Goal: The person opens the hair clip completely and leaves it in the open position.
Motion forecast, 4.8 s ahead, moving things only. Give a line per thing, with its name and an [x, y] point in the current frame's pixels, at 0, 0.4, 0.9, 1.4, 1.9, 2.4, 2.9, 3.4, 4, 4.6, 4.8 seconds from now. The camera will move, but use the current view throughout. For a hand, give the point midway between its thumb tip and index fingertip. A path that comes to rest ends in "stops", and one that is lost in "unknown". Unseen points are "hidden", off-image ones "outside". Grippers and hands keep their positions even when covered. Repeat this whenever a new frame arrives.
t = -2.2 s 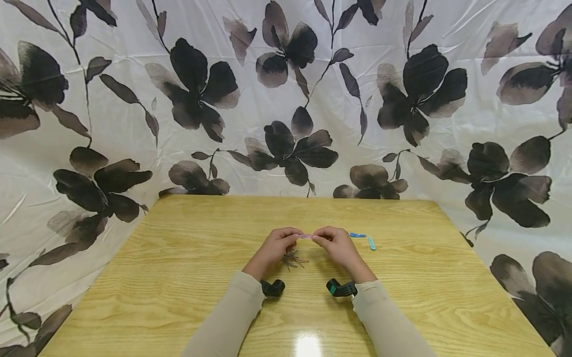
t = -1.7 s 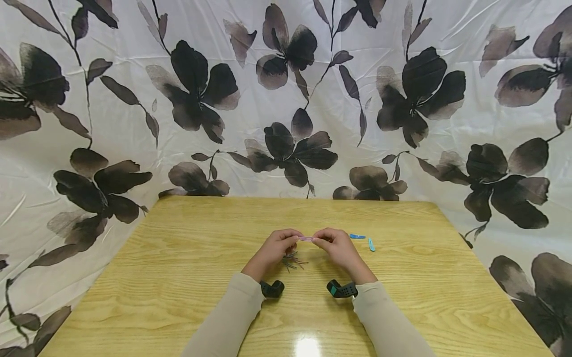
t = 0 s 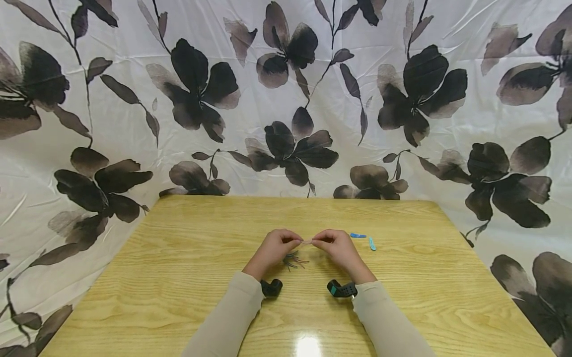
pink hair clip: [307, 242] [306, 244] [307, 247] [306, 250] [308, 251] [308, 253] [307, 254] [307, 254] [308, 254] hidden hidden
left hand: [294, 240] [294, 244] [294, 247] [294, 249] [293, 250] [293, 250] [293, 251] [293, 251] [296, 247] [314, 238] [319, 237]
right hand: [303, 240] [304, 243] [304, 243] [303, 245] [303, 247] [303, 249] [302, 250] [302, 250] [302, 248] [316, 237] [321, 234]

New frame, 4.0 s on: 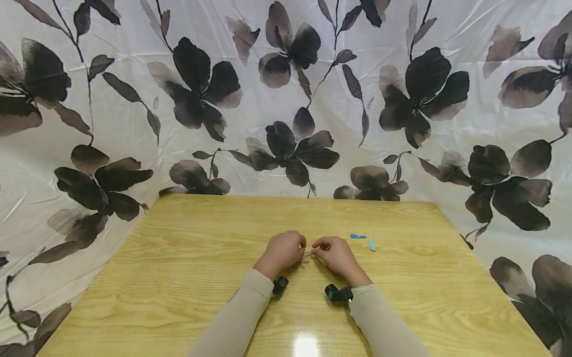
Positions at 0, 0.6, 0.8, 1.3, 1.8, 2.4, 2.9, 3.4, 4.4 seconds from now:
left hand: [296, 247] [314, 239] [320, 237] [331, 230] [335, 229] [340, 232] stops
right hand: [303, 248] [316, 237] [321, 235] [335, 229] [342, 227] [352, 229] [353, 234] stops

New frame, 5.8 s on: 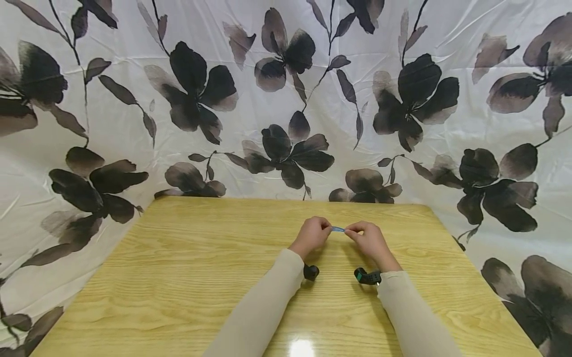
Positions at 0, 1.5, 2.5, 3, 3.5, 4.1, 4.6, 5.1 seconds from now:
dark blue hair clip: [338, 229] [304, 237] [298, 243] stops
left hand: [323, 228] [290, 236] [283, 243] stops
right hand: [337, 229] [302, 238] [296, 242] stops

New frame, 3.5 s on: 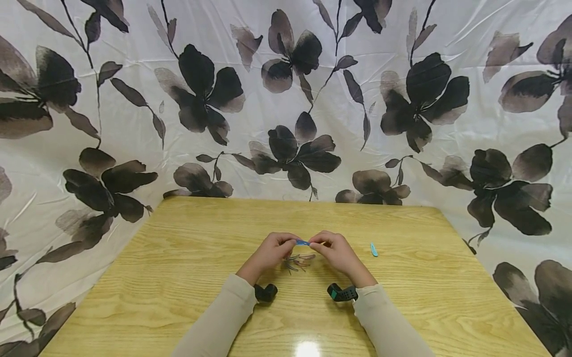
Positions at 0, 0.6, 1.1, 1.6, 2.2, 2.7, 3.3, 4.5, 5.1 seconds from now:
dark blue hair clip: [302, 242] [303, 243] [304, 244] [304, 245] [304, 247] [303, 247] [301, 249] [302, 261] [302, 268]
left hand: [292, 240] [292, 241] [291, 243] [291, 243] [291, 246] [289, 246] [289, 246] [287, 260] [289, 266]
right hand: [300, 242] [300, 243] [301, 244] [301, 245] [302, 246] [301, 245] [299, 247] [300, 258] [300, 264]

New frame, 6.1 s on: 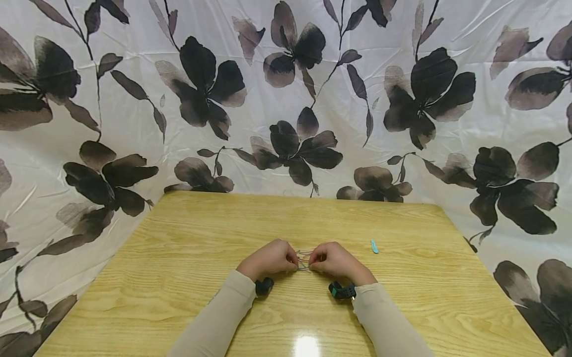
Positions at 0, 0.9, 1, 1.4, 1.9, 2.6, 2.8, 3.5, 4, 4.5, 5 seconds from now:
left hand: [289, 267] [289, 265] [290, 265] [294, 261] [307, 248] [329, 238] [334, 236] [346, 234] [351, 237] [358, 239] [363, 239]
right hand: [301, 265] [301, 264] [301, 264] [301, 260] [312, 247] [334, 239] [340, 238] [358, 239] [365, 242] [367, 248] [367, 251]

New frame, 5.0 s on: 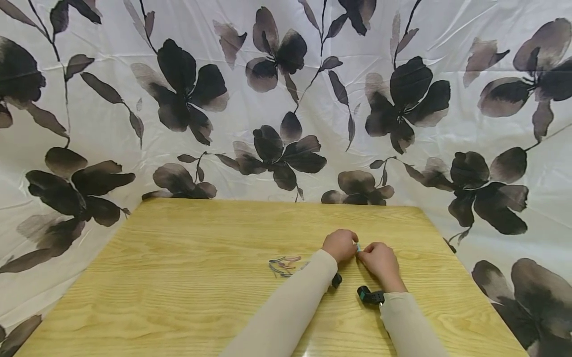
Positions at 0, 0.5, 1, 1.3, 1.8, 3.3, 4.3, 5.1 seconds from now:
light turquoise hair clip: [359, 249] [357, 248] [357, 249] [356, 250] [355, 248] [338, 236] [312, 240] [292, 245]
left hand: [348, 242] [345, 243] [344, 244] [343, 244] [340, 242] [324, 233] [298, 236] [279, 242]
right hand: [352, 254] [352, 255] [351, 255] [352, 254] [350, 250] [333, 237] [308, 238] [289, 243]

